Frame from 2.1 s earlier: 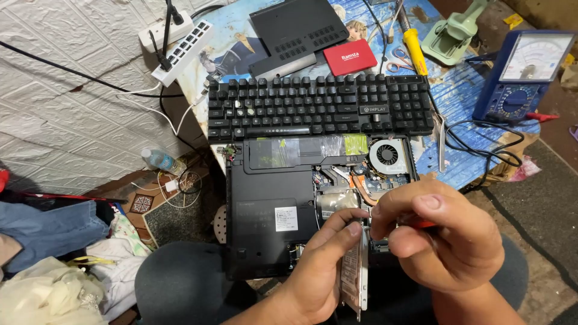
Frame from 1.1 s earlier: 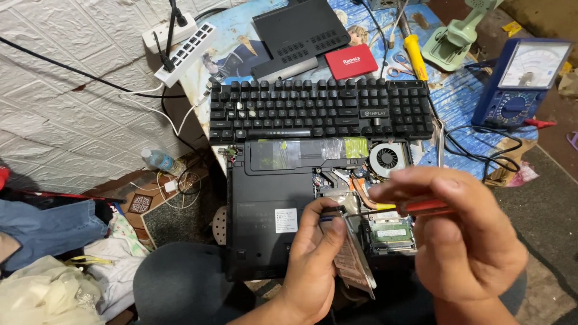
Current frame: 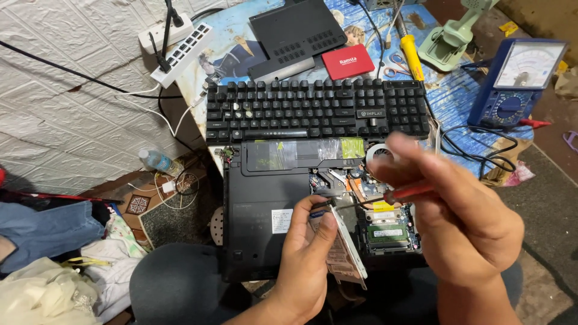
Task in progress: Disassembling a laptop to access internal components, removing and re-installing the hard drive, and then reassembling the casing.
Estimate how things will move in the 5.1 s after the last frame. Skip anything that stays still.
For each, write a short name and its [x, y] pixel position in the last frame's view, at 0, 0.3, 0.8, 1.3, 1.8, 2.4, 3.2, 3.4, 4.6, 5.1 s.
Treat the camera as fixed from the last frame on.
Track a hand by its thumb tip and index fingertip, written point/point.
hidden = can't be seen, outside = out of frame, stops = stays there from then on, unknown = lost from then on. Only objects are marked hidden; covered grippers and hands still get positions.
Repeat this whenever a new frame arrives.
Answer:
2.5-inch hard drive in metal caddy: [342, 244] [344, 246] [348, 252] [343, 248] [342, 250] [282, 212] [272, 212] [273, 212] [279, 227] [277, 230]
red-handled screwdriver: [390, 197] [392, 198] [399, 203] [395, 204] [395, 204] [341, 213] [328, 217] [331, 217] hidden hidden
left hand: [328, 216]/[325, 202] [332, 216]/[330, 205] [338, 220]/[336, 208] [334, 218]/[331, 206] [336, 217]/[334, 206] [308, 211]/[297, 182] [298, 215]/[292, 193] [300, 215]/[293, 191] [300, 212]/[287, 204] [299, 216]/[286, 207]
right hand: [426, 205]/[424, 155] [430, 200]/[430, 160] [429, 214]/[436, 170] [414, 211]/[421, 175] [403, 214]/[418, 177] [356, 232]/[335, 209] [335, 226]/[318, 214] [335, 226]/[317, 210] [340, 238]/[318, 216] [339, 243]/[314, 218]

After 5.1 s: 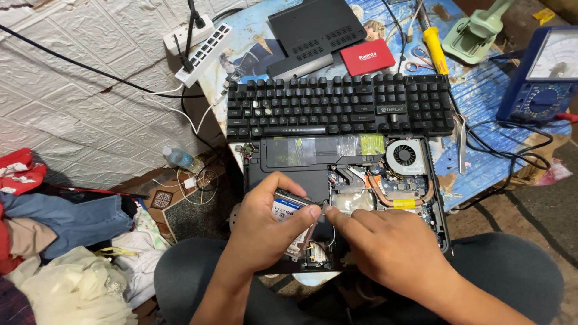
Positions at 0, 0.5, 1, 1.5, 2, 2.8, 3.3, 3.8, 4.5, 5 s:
2.5-inch hard drive in metal caddy: [293, 223] [296, 222] [299, 219] [316, 223] [311, 222] [312, 219] [329, 206] [337, 204] [346, 202] [346, 202]
red-handled screwdriver: hidden hidden hidden hidden hidden [365, 242] [378, 271] [392, 280] [409, 279] [412, 285]
left hand: [315, 209]/[301, 201] [310, 201]/[299, 186] [279, 190]/[282, 173] [272, 189]/[308, 164] [280, 203]/[303, 156] [329, 196]/[307, 169] [345, 190]/[318, 165] [356, 188]/[330, 165] [366, 189]/[340, 165] [366, 187]/[341, 165]
right hand: [355, 238]/[329, 212] [350, 228]/[334, 204] [464, 152]/[463, 151] [451, 151]/[454, 152] [461, 147]/[464, 149] [361, 239]/[362, 241] [351, 244]/[344, 239] [366, 247]/[356, 238] [370, 252]/[362, 240] [375, 254]/[363, 240]

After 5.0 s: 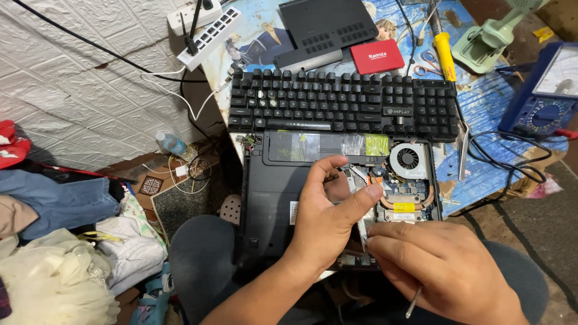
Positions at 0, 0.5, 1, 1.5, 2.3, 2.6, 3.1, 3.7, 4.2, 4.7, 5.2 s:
2.5-inch hard drive in metal caddy: [352, 203] [352, 205] [344, 200] [347, 189] [337, 190] [335, 189] [335, 189] [337, 189] [343, 192] [350, 194] [350, 193]
red-handled screwdriver: [418, 292] [432, 285] hidden hidden hidden [423, 229] [501, 200] [499, 144] [447, 178] [414, 169] [412, 171]
left hand: [375, 190]/[349, 165] [372, 186]/[349, 163] [351, 172]/[337, 156] [340, 174]/[315, 141] [350, 186]/[326, 148] [347, 183]/[321, 147] [348, 180]/[323, 151] [347, 182]/[323, 153] [356, 185]/[328, 153] [364, 191]/[339, 155] [365, 190]/[341, 154]
right hand: [381, 258]/[370, 244] [386, 256]/[378, 246] [381, 276]/[384, 202] [370, 231]/[380, 220] [425, 208]/[408, 163] [418, 210]/[407, 193] [475, 184]/[437, 179] [444, 174]/[508, 96] [415, 197]/[521, 123] [398, 189]/[453, 112] [391, 193]/[453, 117]

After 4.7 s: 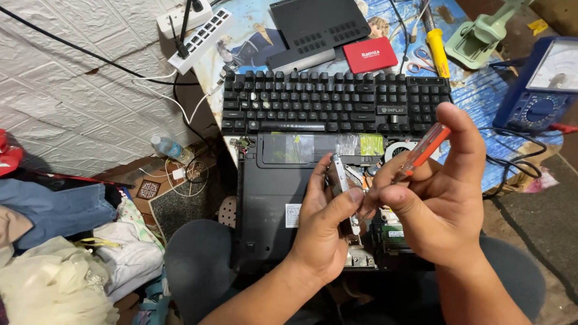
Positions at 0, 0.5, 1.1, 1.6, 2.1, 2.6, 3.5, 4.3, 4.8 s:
2.5-inch hard drive in metal caddy: [343, 196] [343, 196] [343, 197] [337, 196] [332, 196] [325, 192] [327, 193] [326, 193] [322, 192]
red-handled screwdriver: [405, 172] [403, 174] [403, 192] [404, 223] [408, 233] [411, 237] [410, 238] [410, 223] [411, 244]
left hand: [356, 193]/[332, 157] [358, 192]/[334, 156] [356, 192]/[330, 156] [351, 190]/[322, 156] [353, 192]/[314, 153] [346, 189]/[304, 151] [352, 194]/[306, 151] [350, 192]/[302, 149] [347, 191]/[301, 149]
right hand: [389, 193]/[443, 113] [383, 197]/[442, 118] [381, 213]/[444, 147] [428, 217]/[376, 197] [450, 254]/[460, 230] [420, 251]/[450, 234] [436, 262]/[472, 237] [448, 235]/[410, 198] [424, 265]/[451, 252]

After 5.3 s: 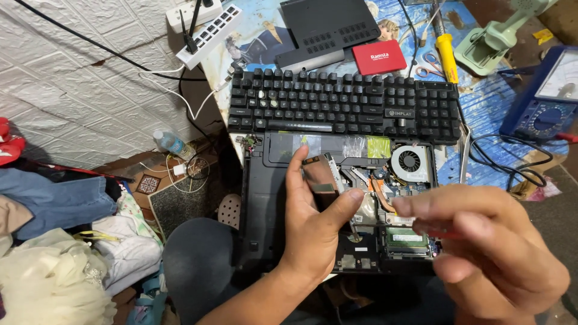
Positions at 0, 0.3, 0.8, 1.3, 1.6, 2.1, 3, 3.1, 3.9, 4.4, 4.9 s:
2.5-inch hard drive in metal caddy: [329, 193] [312, 187] [278, 173] [259, 182] [267, 190] [261, 191] [271, 196] [272, 196] [314, 211] [326, 222] [364, 238]
red-handled screwdriver: [422, 229] [414, 225] [336, 234] [303, 239] [307, 244] [312, 251] [300, 237] [300, 237] [522, 141] [489, 143] [489, 143]
left hand: [356, 193]/[308, 150] [345, 186]/[290, 143] [298, 167]/[255, 118] [223, 162]/[229, 120] [230, 170]/[233, 125] [225, 182]/[217, 133] [237, 193]/[226, 136] [238, 194]/[229, 138] [312, 196]/[319, 152] [303, 192]/[357, 158] [364, 249]/[386, 179]
right hand: [451, 264]/[467, 212] [428, 245]/[430, 210] [357, 251]/[339, 224] [322, 263]/[301, 230] [321, 254]/[294, 229] [320, 249]/[297, 232] [317, 260]/[304, 235] [318, 258]/[303, 234] [517, 152]/[511, 130] [499, 130]/[510, 121] [374, 235]/[367, 206]

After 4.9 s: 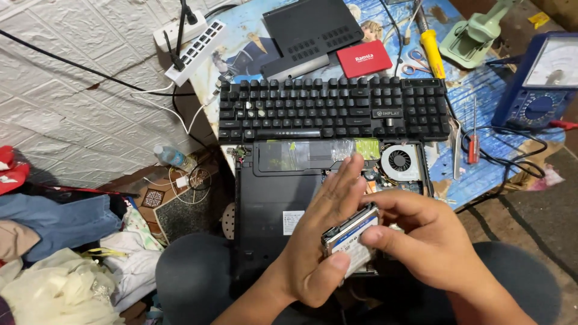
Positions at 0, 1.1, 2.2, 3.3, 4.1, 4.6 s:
2.5-inch hard drive in metal caddy: [352, 240] [358, 227] [358, 224] [303, 174] [295, 216] [297, 223]
left hand: [346, 252]/[363, 182] [342, 208]/[354, 198] [333, 209]/[352, 194] [257, 175]/[261, 146] [230, 187]/[298, 147] [231, 190]/[305, 148]
right hand: [366, 236]/[358, 207] [382, 195]/[380, 192] [380, 200]/[368, 185] [373, 214]/[367, 175] [316, 277]/[310, 262] [328, 284]/[313, 272]

